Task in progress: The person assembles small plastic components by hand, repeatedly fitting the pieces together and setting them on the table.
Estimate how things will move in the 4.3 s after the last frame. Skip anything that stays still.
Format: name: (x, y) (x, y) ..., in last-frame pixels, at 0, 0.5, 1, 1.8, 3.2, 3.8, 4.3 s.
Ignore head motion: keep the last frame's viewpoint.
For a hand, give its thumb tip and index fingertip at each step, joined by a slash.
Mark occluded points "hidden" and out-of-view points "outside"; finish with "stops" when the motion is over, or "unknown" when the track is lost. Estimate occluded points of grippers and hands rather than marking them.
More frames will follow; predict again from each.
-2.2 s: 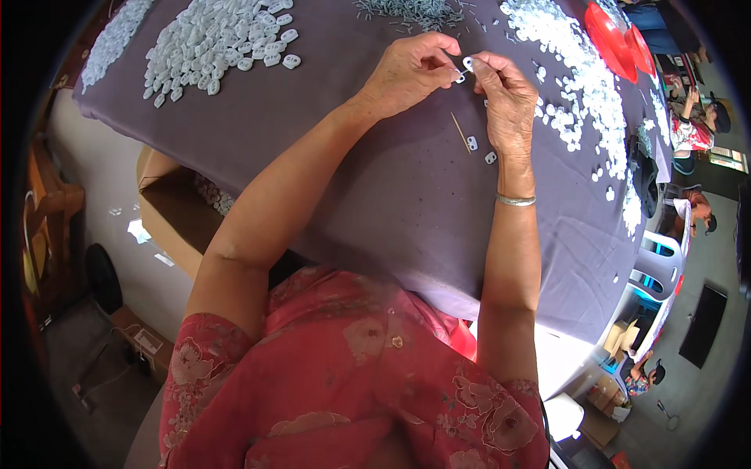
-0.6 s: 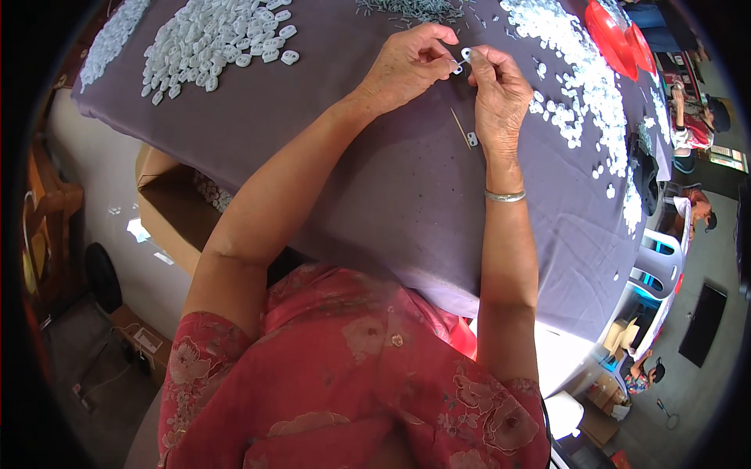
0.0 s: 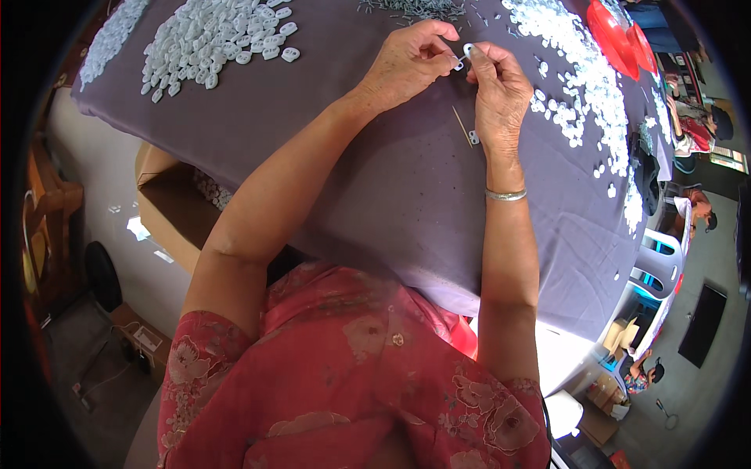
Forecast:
white plastic piece with two holes: (459, 66) (459, 64) (456, 63) (462, 67) (447, 86) (435, 69) hidden
white oval plastic cover: (468, 49) (466, 52) (458, 53) (463, 62) (447, 85) (437, 68) hidden
left hand: (453, 61)/(458, 40) (455, 60)/(458, 41) (454, 57)/(455, 38) (451, 62)/(449, 37) (448, 75)/(465, 53) (437, 59)/(447, 40) (282, 29)/(281, 23)
right hand: (475, 51)/(473, 47) (473, 53)/(472, 48) (464, 54)/(463, 48) (455, 71)/(463, 56) (432, 87)/(452, 92) (417, 82)/(450, 90) (406, 83)/(438, 104)

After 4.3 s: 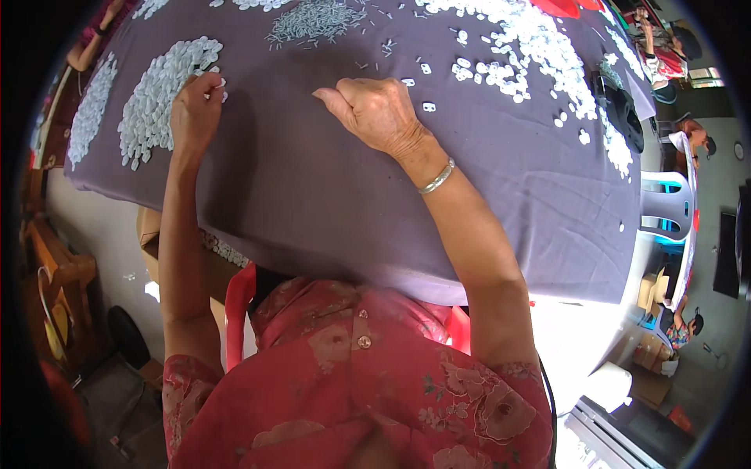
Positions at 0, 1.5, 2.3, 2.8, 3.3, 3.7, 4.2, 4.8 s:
small grey metal pin: hidden hidden hidden (407, 61) (374, 66) (371, 67) (368, 67) (355, 67)
left hand: (219, 84)/(217, 80) (370, 78)/(361, 46) (362, 71)/(361, 53) (366, 72)/(367, 52) (365, 72)/(367, 46) (366, 71)/(356, 44) (364, 72)/(351, 41) (356, 70)/(337, 41)
right hand: (322, 98)/(357, 105) (371, 65)/(373, 63) (429, 55)/(434, 62) (405, 53)/(406, 58) (377, 54)/(374, 52) (374, 58)/(372, 56) (369, 62)/(368, 60) (357, 60)/(354, 61)

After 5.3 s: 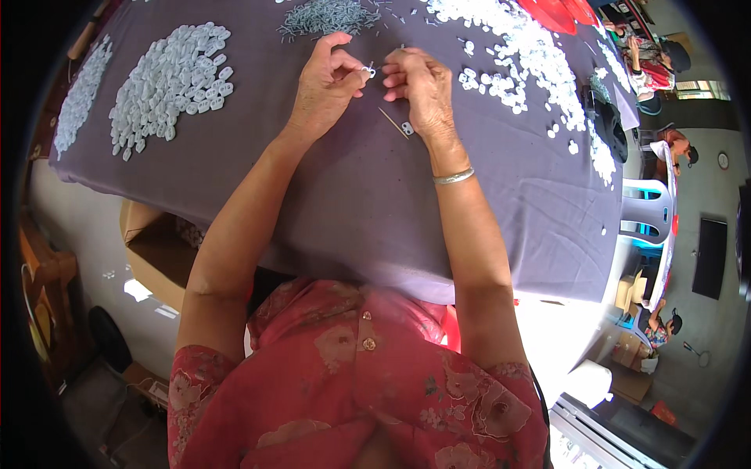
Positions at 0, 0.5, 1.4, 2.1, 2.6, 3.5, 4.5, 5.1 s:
white plastic piece with two holes: (370, 72) (374, 71) (374, 71) (382, 75) (382, 77) (382, 76) (386, 78) (379, 86)
white oval plastic cover: hidden hidden (457, 93) (396, 59) (389, 61) (381, 70) (386, 75) (380, 85)
left hand: (366, 73)/(351, 41) (370, 72)/(356, 41) (373, 74)/(358, 40) (378, 76)/(369, 43) (379, 79)/(370, 46) (379, 78)/(370, 46) (373, 75)/(372, 48) (377, 78)/(379, 54)
right hand: (401, 53)/(390, 57) (471, 81)/(478, 76) (463, 95)/(461, 87) (402, 61)/(397, 54) (397, 61)/(392, 55) (393, 67)/(387, 60) (379, 87)/(380, 69) (371, 91)/(375, 73)

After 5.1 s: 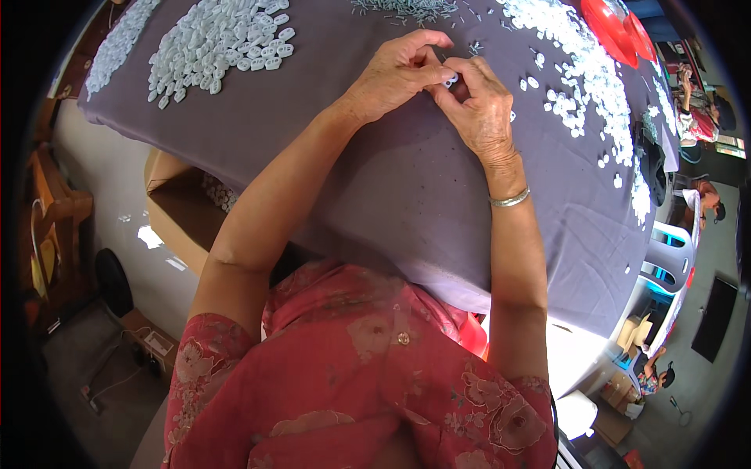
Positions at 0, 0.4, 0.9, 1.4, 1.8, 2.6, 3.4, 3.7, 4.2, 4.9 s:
white plastic piece with two holes: (451, 80) (447, 87) (447, 92) (440, 95) (436, 93) (260, 23) hidden hidden hidden hidden
white oval plastic cover: (452, 79) (447, 87) (447, 92) (440, 95) (438, 92) (260, 23) hidden hidden hidden hidden
white plastic piece with two holes: hidden hidden hidden hidden hidden hidden hidden (548, 93) (480, 77) (444, 78)
left hand: (451, 71)/(456, 47) (446, 74)/(463, 61) (443, 79)/(460, 62) (434, 82)/(454, 59) (427, 79)/(444, 54) (264, 31)/(261, 18) (417, 40)/(415, 51) (417, 38)/(408, 70) (440, 59)/(438, 61) (443, 71)/(447, 69)
right hand: (440, 82)/(449, 66) (431, 91)/(453, 90) (425, 98)/(451, 101) (420, 105)/(440, 107) (420, 99)/(440, 98) (410, 103)/(439, 101) (558, 107)/(558, 103) (542, 102)/(548, 99) (488, 79)/(486, 69) (456, 80)/(456, 68)

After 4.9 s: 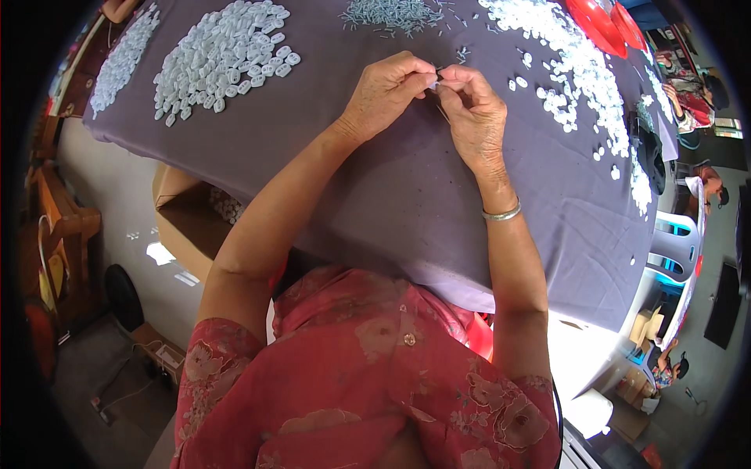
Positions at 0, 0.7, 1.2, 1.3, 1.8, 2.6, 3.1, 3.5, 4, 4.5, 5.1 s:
white plastic piece with two holes: (434, 86) (440, 87) (440, 87) (440, 87) (439, 87) (439, 96) (418, 68) (426, 69) (436, 79) stops
small grey metal pin: hidden hidden hidden hidden hidden hidden hidden (444, 51) (439, 73) stops
left hand: (432, 79)/(436, 77) (431, 77)/(439, 79) (432, 80)/(441, 80) (432, 79)/(439, 76) (437, 82)/(439, 78) (435, 95)/(440, 88) (415, 68)/(415, 55) (421, 69)/(417, 45) (432, 79)/(424, 50) (430, 79)/(421, 50) (427, 78)/(419, 46)
right hand: (446, 87)/(445, 75) (450, 87)/(449, 79) (449, 87)/(446, 78) (448, 88)/(445, 78) (445, 89)/(444, 86) (440, 99)/(445, 96) (439, 64)/(446, 59) (446, 49)/(444, 50) (446, 67)/(444, 67) (441, 69)/(439, 70) (439, 69)/(434, 69)

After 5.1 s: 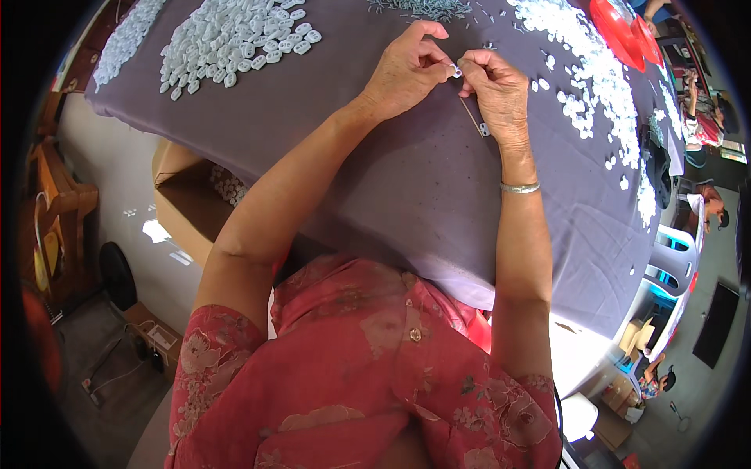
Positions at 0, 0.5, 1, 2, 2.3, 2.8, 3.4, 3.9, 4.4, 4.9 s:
white plastic piece with two holes: (456, 72) (455, 73) (443, 60) (445, 63) (449, 60) (442, 60) (446, 64) (449, 65) (448, 63) (433, 60)
small grey metal pin: (459, 68) (456, 67) (446, 52) (447, 56) (451, 53) (446, 53) (449, 57) (454, 58) hidden hidden
left hand: (452, 70)/(445, 36) (451, 71)/(444, 39) (441, 59)/(431, 31) (442, 60)/(435, 36) (443, 60)/(437, 36) (440, 58)/(434, 34) (442, 61)/(437, 38) (446, 61)/(441, 38) (438, 61)/(435, 37) (429, 63)/(429, 39)
right hand: (464, 62)/(459, 61) (467, 61)/(460, 61) (469, 88)/(472, 85) (549, 107)/(550, 102) (578, 107)/(578, 101) (557, 118)/(558, 113) (547, 110)/(549, 104) (672, 381)/(667, 358) outside outside

